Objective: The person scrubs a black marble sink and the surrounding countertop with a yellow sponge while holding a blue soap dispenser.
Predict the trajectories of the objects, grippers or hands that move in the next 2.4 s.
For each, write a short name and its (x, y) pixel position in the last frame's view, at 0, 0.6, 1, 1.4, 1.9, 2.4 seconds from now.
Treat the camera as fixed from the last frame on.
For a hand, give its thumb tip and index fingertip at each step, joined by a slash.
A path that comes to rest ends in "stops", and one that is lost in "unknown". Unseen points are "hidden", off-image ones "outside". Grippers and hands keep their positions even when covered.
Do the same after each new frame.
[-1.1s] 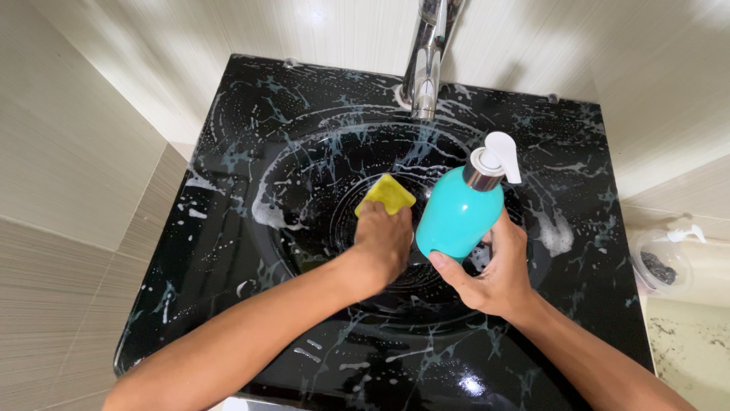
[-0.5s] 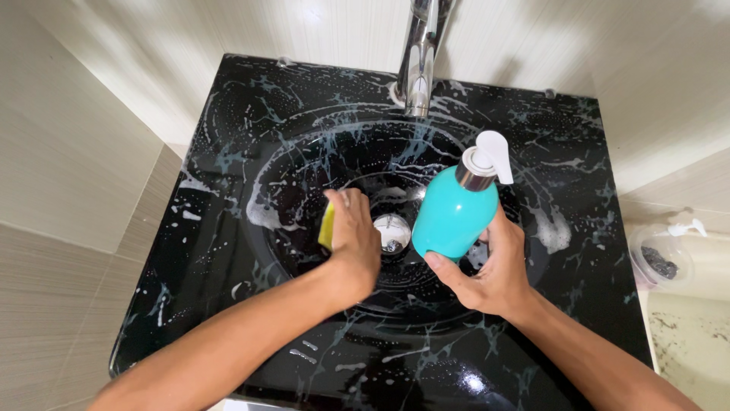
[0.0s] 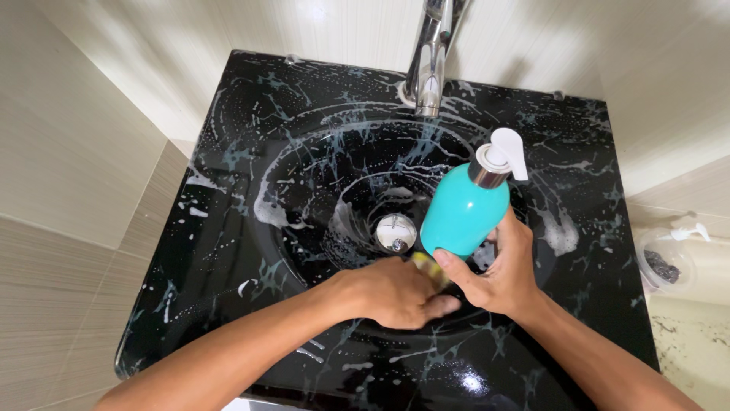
yellow sponge: (429, 267) (319, 190) (313, 200) (489, 252) (522, 229) (553, 207)
blue soap dispenser: (469, 204) (469, 203) (475, 201) (477, 200) (520, 172) (493, 187)
left hand: (451, 307)/(426, 290) (354, 241)/(340, 193) (371, 253)/(348, 211) (509, 360)/(502, 295) (498, 243)/(515, 214) (504, 267)/(524, 249)
right hand: (440, 249)/(462, 193) (441, 249)/(463, 190) (444, 245)/(466, 189) (447, 246)/(470, 187) (478, 217)/(504, 171) (458, 231)/(490, 182)

